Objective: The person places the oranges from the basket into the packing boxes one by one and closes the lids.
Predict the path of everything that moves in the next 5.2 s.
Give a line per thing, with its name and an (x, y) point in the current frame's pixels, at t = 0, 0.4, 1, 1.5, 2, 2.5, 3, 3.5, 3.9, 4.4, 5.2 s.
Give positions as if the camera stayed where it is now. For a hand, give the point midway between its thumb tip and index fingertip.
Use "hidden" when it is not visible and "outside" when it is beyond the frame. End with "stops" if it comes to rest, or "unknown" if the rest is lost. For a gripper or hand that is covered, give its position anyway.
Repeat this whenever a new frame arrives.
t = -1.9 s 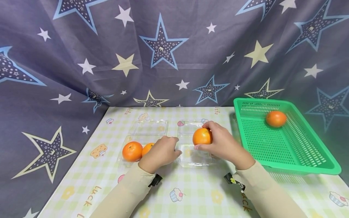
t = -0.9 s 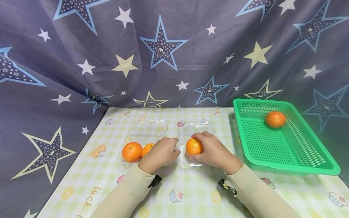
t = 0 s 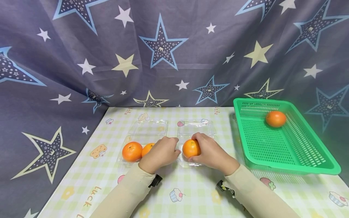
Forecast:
left hand: (174, 149) (173, 149) (173, 149) (176, 146) (179, 148) stops
right hand: (185, 150) (184, 151) (183, 150) (184, 150) (184, 150) (185, 149) (187, 146) (188, 142) (190, 134) (196, 124) (219, 108)

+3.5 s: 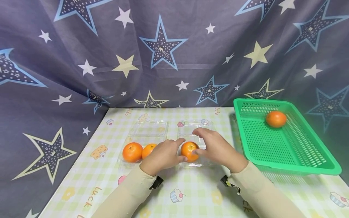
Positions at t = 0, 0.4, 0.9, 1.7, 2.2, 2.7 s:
right hand: (188, 143) (190, 134) (196, 124) (219, 109) (231, 107) (241, 109)

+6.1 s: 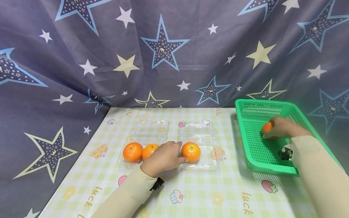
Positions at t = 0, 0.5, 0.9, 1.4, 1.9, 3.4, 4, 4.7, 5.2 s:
orange: (268, 129) (265, 131) (265, 129) (266, 125) (264, 122) (243, 119) (232, 126) (223, 135) (219, 139)
right hand: (260, 130) (254, 133) (254, 130) (255, 125) (252, 122) (233, 120) (222, 126) (214, 135) (211, 140)

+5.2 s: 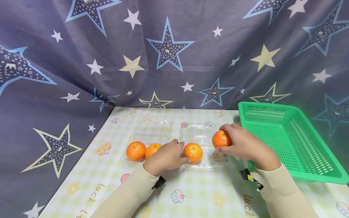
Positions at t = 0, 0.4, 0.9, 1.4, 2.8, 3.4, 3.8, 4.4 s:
orange: (222, 140) (218, 143) (215, 145) (213, 146) (211, 149) (210, 150) stops
right hand: (213, 141) (210, 143) (207, 146) (205, 147) (203, 151) (204, 152) stops

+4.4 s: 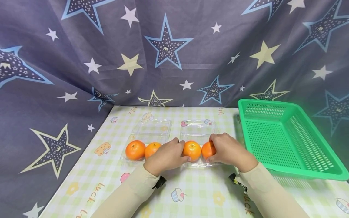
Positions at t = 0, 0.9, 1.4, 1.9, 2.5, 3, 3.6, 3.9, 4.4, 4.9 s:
left hand: (183, 153) (183, 153) (183, 151) (182, 153) (182, 150) (183, 152) (183, 148) (171, 140) (158, 131) (144, 124)
right hand: (203, 152) (203, 152) (203, 152) (205, 152) (207, 150) (206, 156) (205, 150) (198, 143) (185, 133) (178, 129)

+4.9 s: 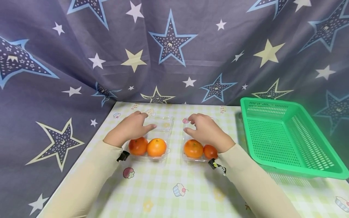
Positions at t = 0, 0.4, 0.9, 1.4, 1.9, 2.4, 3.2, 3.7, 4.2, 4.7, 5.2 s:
left hand: (147, 121) (142, 120) (137, 118) (136, 120) (136, 121) (135, 119) (129, 111) (128, 109) (127, 109) (125, 113) (120, 117)
right hand: (181, 125) (175, 122) (166, 123) (165, 123) (165, 124) (165, 121) (164, 116) (163, 114) (163, 114) (162, 120) (161, 124)

